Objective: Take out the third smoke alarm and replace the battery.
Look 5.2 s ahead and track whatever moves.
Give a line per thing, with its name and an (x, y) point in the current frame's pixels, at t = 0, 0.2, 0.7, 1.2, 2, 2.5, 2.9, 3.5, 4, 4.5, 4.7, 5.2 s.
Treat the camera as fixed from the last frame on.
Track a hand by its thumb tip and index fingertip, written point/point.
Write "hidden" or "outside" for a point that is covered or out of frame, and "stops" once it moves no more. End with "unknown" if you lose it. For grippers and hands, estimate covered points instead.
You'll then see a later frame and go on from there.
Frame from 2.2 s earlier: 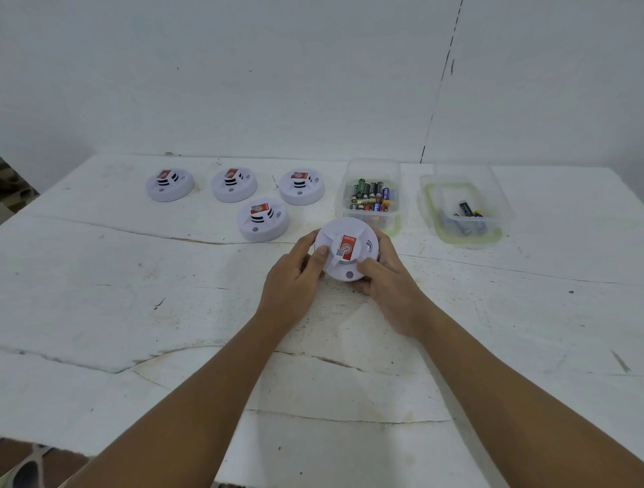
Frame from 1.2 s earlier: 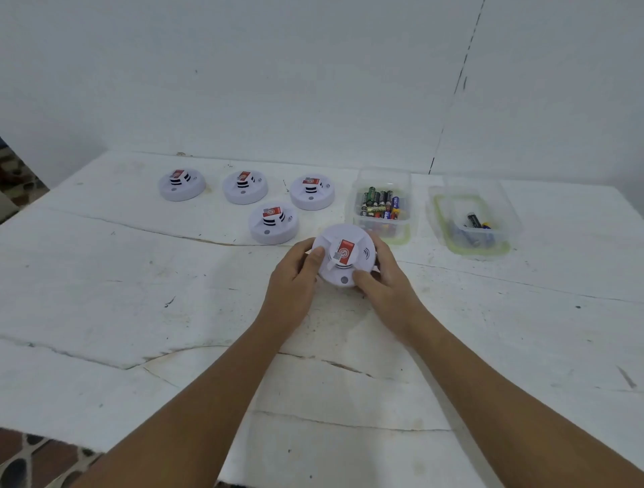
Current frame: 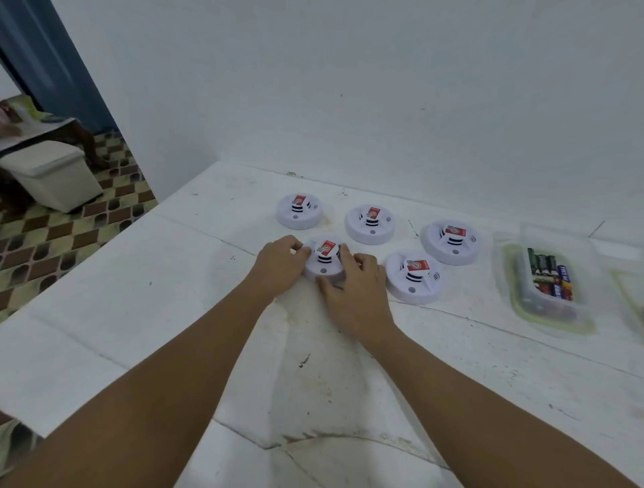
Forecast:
white round smoke alarm: (300, 211) (300, 211) (307, 208) (321, 208) (488, 351) (519, 357) (522, 360) (523, 363) (509, 353) (500, 346) (492, 344) (501, 346)
white plastic back plate: hidden hidden hidden hidden (496, 351) (521, 354) (524, 357) (532, 365) (597, 357) (565, 360) (557, 368) (579, 381)
pair of blue and yellow batteries: hidden hidden hidden hidden hidden hidden hidden hidden (526, 365) (517, 357) (509, 354) (522, 357)
left hand: (306, 245)/(303, 251) (302, 236)/(292, 236) (320, 219)/(306, 200) (331, 210)/(323, 198) (486, 295)/(519, 321) (507, 309)/(556, 340) (507, 312)/(552, 342) (507, 314)/(553, 347) (499, 311)/(540, 338) (492, 306)/(526, 324) (484, 304)/(515, 319) (502, 308)/(528, 328)
right hand: (322, 277)/(344, 244) (323, 277)/(349, 240) (335, 266)/(361, 236) (353, 259)/(363, 238) (490, 356)/(495, 311) (518, 367)/(522, 322) (518, 370)/(527, 326) (525, 392)/(528, 331) (578, 375)/(598, 316) (557, 374)/(574, 338) (543, 378)/(565, 340) (523, 374)/(534, 342)

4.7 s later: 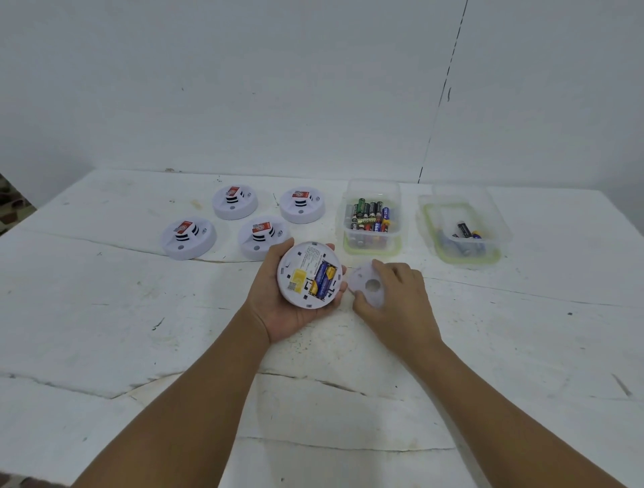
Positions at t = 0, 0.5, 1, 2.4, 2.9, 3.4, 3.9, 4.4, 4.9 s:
pair of blue and yellow batteries: (323, 280) (330, 279) (331, 280) (330, 284) (330, 285) (328, 283) (339, 281) stops
left hand: (293, 244)/(330, 253) (305, 244)/(337, 257) (308, 245)/(341, 256) (306, 246)/(339, 259) (308, 246)/(340, 261) (300, 245)/(336, 262) (306, 243)/(340, 258) stops
right hand: (355, 293)/(375, 262) (319, 289)/(331, 265) (321, 293)/(334, 267) (327, 294)/(336, 270) (338, 288)/(337, 273) (331, 287)/(327, 275) (328, 287)/(339, 278) (325, 291)/(341, 276) (335, 283)/(344, 277)

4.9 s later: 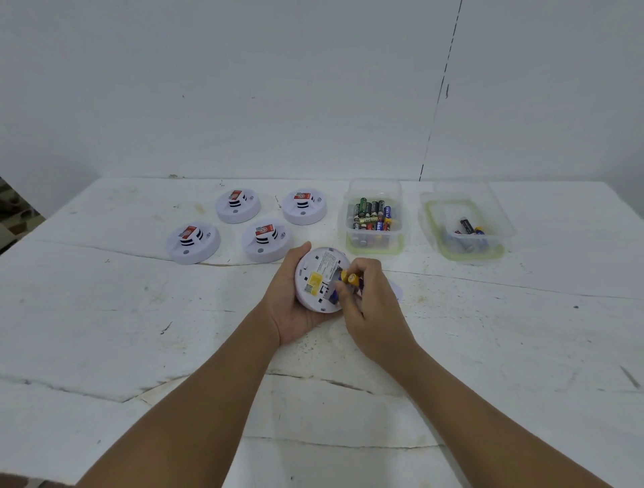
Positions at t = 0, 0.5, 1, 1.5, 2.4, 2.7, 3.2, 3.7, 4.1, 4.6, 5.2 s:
white round smoke alarm: (324, 280) (384, 263) (423, 263) (425, 264) (416, 258) (366, 255) (321, 257) stops
pair of blue and yellow batteries: (346, 283) (437, 241) (460, 221) (451, 223) (462, 231) stops
blue and yellow battery: (387, 212) (387, 212) (387, 212) (387, 212) (387, 212) (387, 212) hidden hidden hidden hidden (332, 249)
left hand: (313, 248)/(344, 260) (372, 227)/(397, 241) (412, 231)/(436, 244) (412, 233)/(441, 246) (405, 225)/(432, 236) (351, 224)/(384, 235) (310, 229)/(334, 238) stops
right hand: (339, 283)/(347, 277) (435, 235)/(438, 219) (471, 214)/(474, 218) (475, 218)/(467, 216) (453, 216)/(444, 207) (425, 225)/(417, 225) (393, 212)/(386, 210) (402, 215)/(398, 214) (401, 217)/(401, 216) (392, 212)/(399, 196) (328, 261)/(340, 238)

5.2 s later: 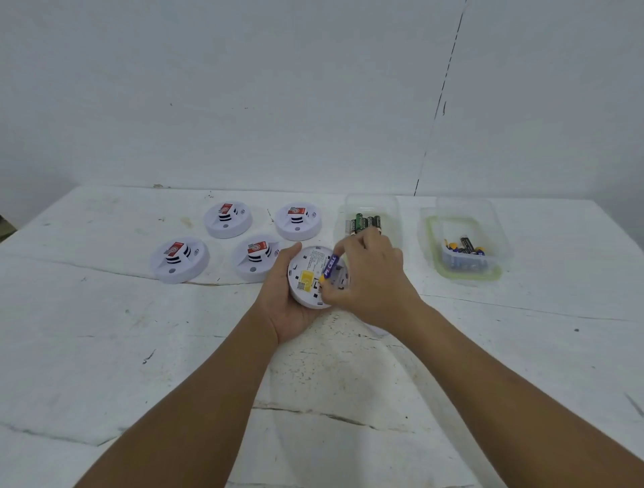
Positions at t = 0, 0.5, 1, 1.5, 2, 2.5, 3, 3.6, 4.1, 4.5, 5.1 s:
blue and yellow battery: (329, 269) (335, 281) (336, 281) (336, 281) (338, 281) (336, 280) (335, 281) (336, 281) (336, 283) (336, 283) (334, 289)
right hand: (326, 283)/(338, 258) (321, 291)/(325, 268) (337, 269)/(332, 268) (340, 278)/(341, 263) (333, 287)/(345, 268) (334, 286)/(345, 267) (339, 284)/(343, 264) (344, 287)/(344, 265) (343, 276)/(347, 274) (343, 277)/(347, 271) (338, 284)/(344, 281)

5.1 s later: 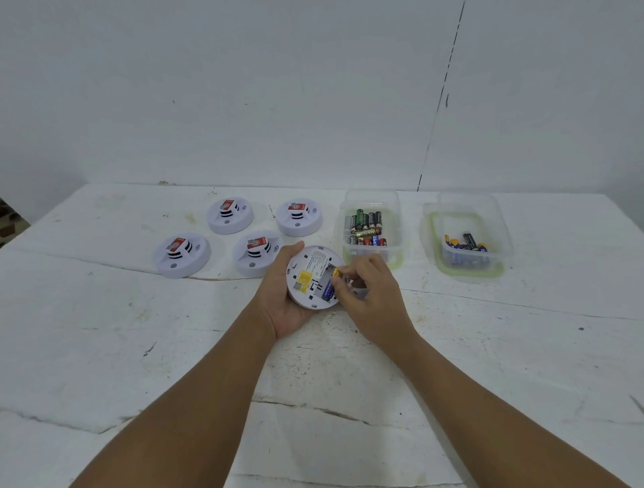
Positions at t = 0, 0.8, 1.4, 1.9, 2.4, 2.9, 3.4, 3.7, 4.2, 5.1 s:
blue and yellow battery: (375, 240) (375, 240) (375, 240) (375, 240) (374, 239) (373, 231) (313, 252) (319, 283) (325, 279) (326, 279)
right hand: (335, 280)/(341, 276) (335, 280)/(338, 278) (370, 216)/(362, 216) (394, 232)/(390, 233) (391, 227)/(378, 230) (379, 240)/(388, 230) (306, 268)/(319, 239) (312, 301)/(327, 272) (324, 291)/(327, 274) (324, 295)/(333, 282)

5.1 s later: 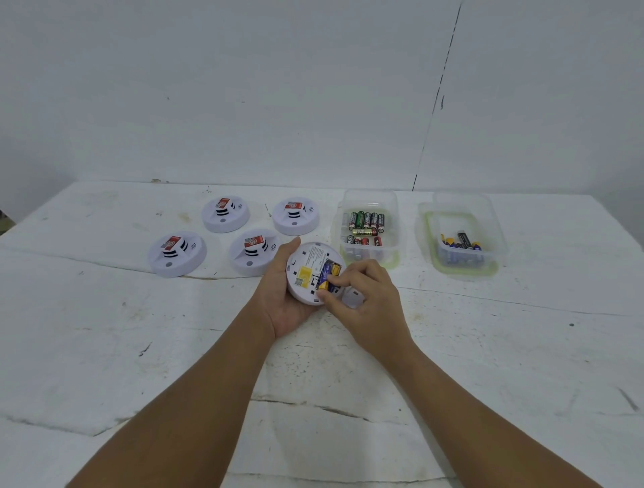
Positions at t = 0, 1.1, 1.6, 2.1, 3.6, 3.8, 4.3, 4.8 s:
white plastic back plate: (358, 299) (358, 299) (358, 299) (358, 299) (317, 276) stops
right hand: (323, 293)/(332, 280) (326, 288)/(329, 272) (323, 290)/(329, 275) (339, 262)/(343, 258) (307, 291)/(305, 263) (307, 289)/(303, 264) (310, 287)/(300, 264) (307, 285)/(321, 248)

